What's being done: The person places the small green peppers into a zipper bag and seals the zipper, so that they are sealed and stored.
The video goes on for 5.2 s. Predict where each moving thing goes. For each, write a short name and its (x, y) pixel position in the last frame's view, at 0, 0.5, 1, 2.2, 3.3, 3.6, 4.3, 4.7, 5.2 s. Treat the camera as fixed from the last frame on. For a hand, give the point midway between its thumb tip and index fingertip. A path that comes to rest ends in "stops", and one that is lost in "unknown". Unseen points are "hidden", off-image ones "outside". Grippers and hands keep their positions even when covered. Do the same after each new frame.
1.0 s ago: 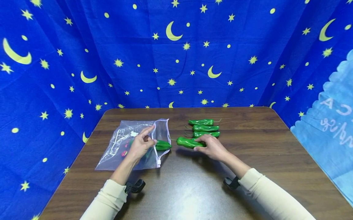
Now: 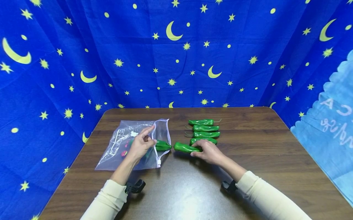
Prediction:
green pepper: (187, 149) (184, 149) (182, 150) (176, 148) (170, 146) (168, 146) (165, 146) stops
right hand: (190, 152) (188, 153) (186, 153) (180, 151) (173, 148) (171, 148) (166, 149) (164, 149) (164, 146)

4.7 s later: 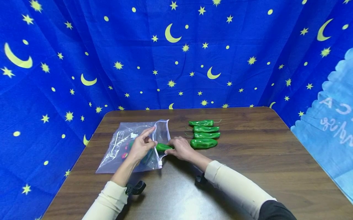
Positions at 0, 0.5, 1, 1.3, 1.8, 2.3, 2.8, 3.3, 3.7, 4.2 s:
right hand: (165, 150) (164, 148) (168, 147) (172, 146) (179, 145) (187, 143) (193, 141) (197, 140) (201, 141) (205, 143)

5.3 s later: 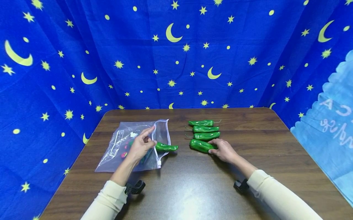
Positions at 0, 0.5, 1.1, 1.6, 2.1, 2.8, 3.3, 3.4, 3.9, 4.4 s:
green pepper: (165, 147) (165, 147) (165, 147) (165, 147) (161, 145) (160, 142) (157, 141) stops
green pepper: (202, 146) (198, 149) (194, 151) (191, 150) (186, 150) (186, 145) (183, 144) stops
right hand: (208, 148) (205, 151) (199, 152) (196, 152) (191, 151) (191, 146) (187, 145) (187, 145) (186, 144) (185, 142)

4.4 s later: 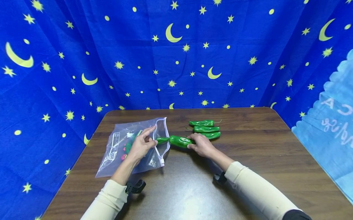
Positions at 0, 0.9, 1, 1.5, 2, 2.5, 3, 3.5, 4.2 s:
green pepper: (181, 142) (179, 143) (178, 143) (173, 145) (170, 146) (167, 146) (165, 147) stops
right hand: (186, 142) (183, 144) (182, 143) (177, 145) (172, 147) (168, 146) (165, 147) (163, 147) (170, 147)

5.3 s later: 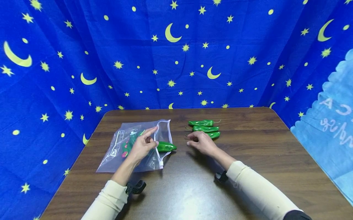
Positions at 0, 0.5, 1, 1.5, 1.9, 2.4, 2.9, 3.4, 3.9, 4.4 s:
green pepper: (208, 135) (208, 135) (206, 137) (205, 137) (206, 138) (206, 139) (208, 140) (206, 144) (201, 150) (198, 151)
right hand: (186, 140) (194, 136) (200, 134) (204, 134) (206, 136) (208, 140) (211, 141) (208, 146) (204, 151) (201, 153)

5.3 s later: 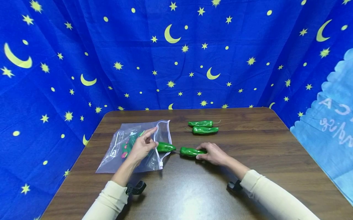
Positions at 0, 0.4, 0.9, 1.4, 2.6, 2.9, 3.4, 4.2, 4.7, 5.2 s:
green pepper: (192, 152) (189, 152) (185, 151) (181, 149) (170, 149) (168, 148) (166, 149) (163, 148) (164, 149) (166, 148)
right hand: (195, 155) (191, 155) (188, 154) (184, 152) (173, 150) (170, 150) (166, 150) (162, 149) (164, 148) (174, 139)

